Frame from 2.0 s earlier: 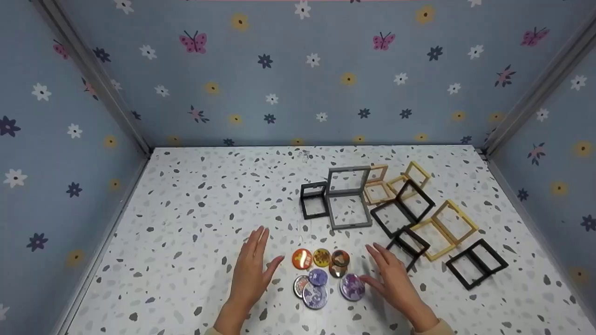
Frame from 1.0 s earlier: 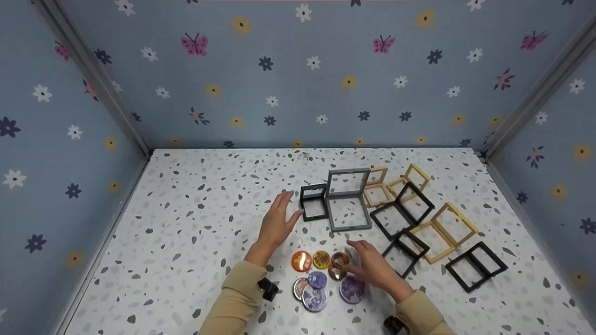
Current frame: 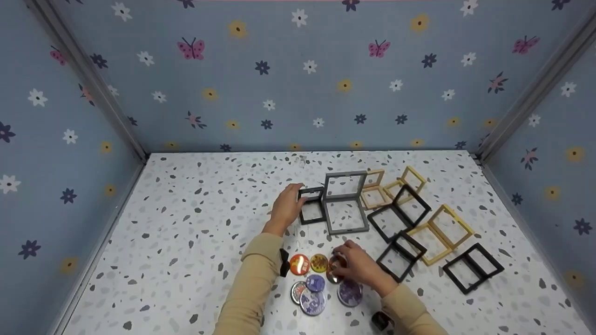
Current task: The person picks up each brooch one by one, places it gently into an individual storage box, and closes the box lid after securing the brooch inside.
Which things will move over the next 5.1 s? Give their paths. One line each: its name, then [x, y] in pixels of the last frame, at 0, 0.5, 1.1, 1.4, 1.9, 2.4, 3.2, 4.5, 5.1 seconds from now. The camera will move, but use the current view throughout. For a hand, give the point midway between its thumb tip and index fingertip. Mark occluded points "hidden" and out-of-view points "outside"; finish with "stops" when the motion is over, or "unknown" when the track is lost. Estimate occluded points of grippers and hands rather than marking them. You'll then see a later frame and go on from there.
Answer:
small black display box: [312, 206] [313, 206] [312, 207] [310, 209] [311, 214] [312, 220] [312, 229] stops
brown picture brooch: [337, 262] [336, 264] [336, 264] [335, 264] [335, 262] [333, 258] [323, 246] [313, 237] [313, 235]
left hand: [298, 186] [298, 186] [296, 190] [295, 192] [294, 197] [295, 204] [296, 215] stops
right hand: [326, 258] [325, 260] [326, 260] [326, 260] [326, 259] [321, 253] [312, 236] [305, 229] [304, 230]

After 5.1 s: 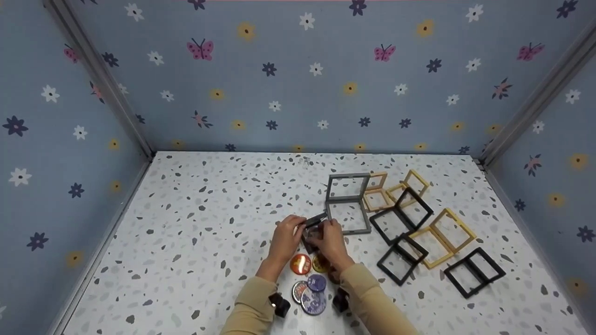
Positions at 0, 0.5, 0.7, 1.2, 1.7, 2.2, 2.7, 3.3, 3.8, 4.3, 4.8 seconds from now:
left hand: [299, 218] [299, 217] [299, 218] [299, 218] [300, 222] [302, 226] [304, 234] [304, 240] stops
right hand: [307, 230] [310, 230] [313, 232] [319, 239] stops

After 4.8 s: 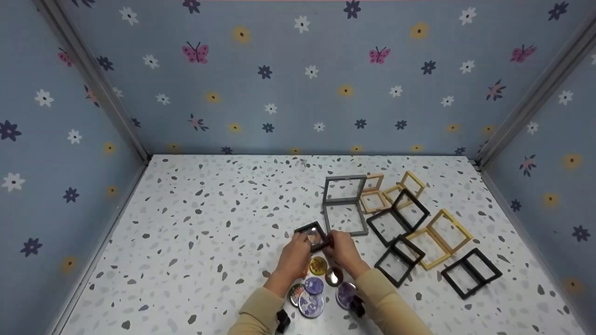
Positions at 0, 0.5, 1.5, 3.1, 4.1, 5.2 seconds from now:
small black display box: [313, 236] [309, 236] [296, 233] [249, 229] [213, 232] [196, 235]
brown picture brooch: [313, 237] [309, 237] [296, 234] [248, 229] [213, 232] [196, 235]
large gray display box: [345, 205] [345, 205] [345, 205] hidden [329, 216] [320, 224]
left hand: [303, 243] [298, 241] [283, 234] [232, 232] [197, 237] [179, 240]
right hand: [321, 241] [323, 237] [355, 186] unknown

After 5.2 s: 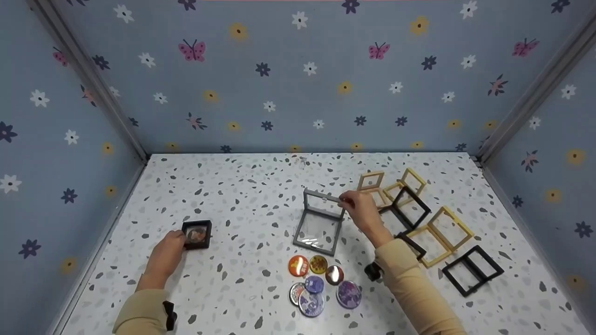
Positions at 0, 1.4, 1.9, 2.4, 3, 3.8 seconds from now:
left hand: [179, 240] [230, 242] [265, 253] [287, 258] [296, 259] [296, 260]

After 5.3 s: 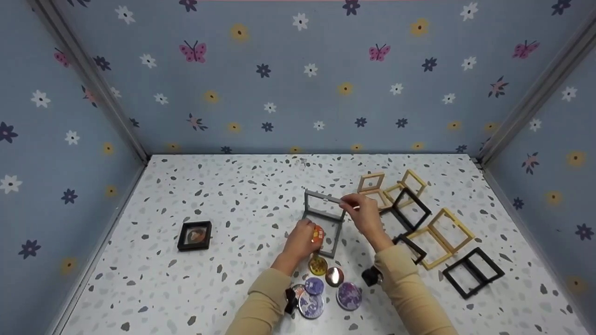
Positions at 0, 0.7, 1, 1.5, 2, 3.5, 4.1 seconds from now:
left hand: [311, 232] [315, 230] [315, 230] [314, 228] [304, 230] [292, 240] [293, 240]
right hand: [333, 197] [334, 198] [333, 198] [333, 199] [333, 199] [327, 220] [323, 237]

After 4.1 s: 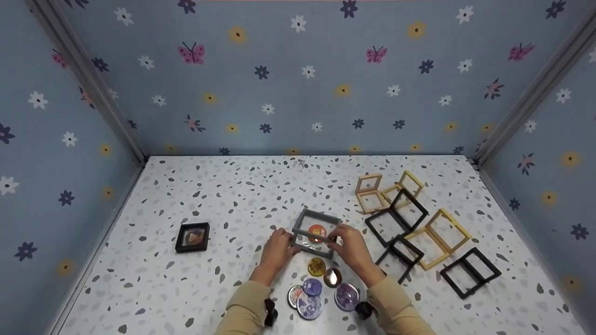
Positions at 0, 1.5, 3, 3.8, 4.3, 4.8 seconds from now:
large gray display box: [316, 234] [317, 233] [315, 234] [302, 234] [291, 233] [280, 232]
orange round brooch: [317, 234] [317, 234] [315, 234] [302, 234] [291, 233] [281, 232]
left hand: [291, 241] [291, 238] [300, 241] [288, 243] [277, 243] [268, 242]
right hand: [321, 237] [322, 249] [399, 244] [409, 250] [409, 248] [402, 249]

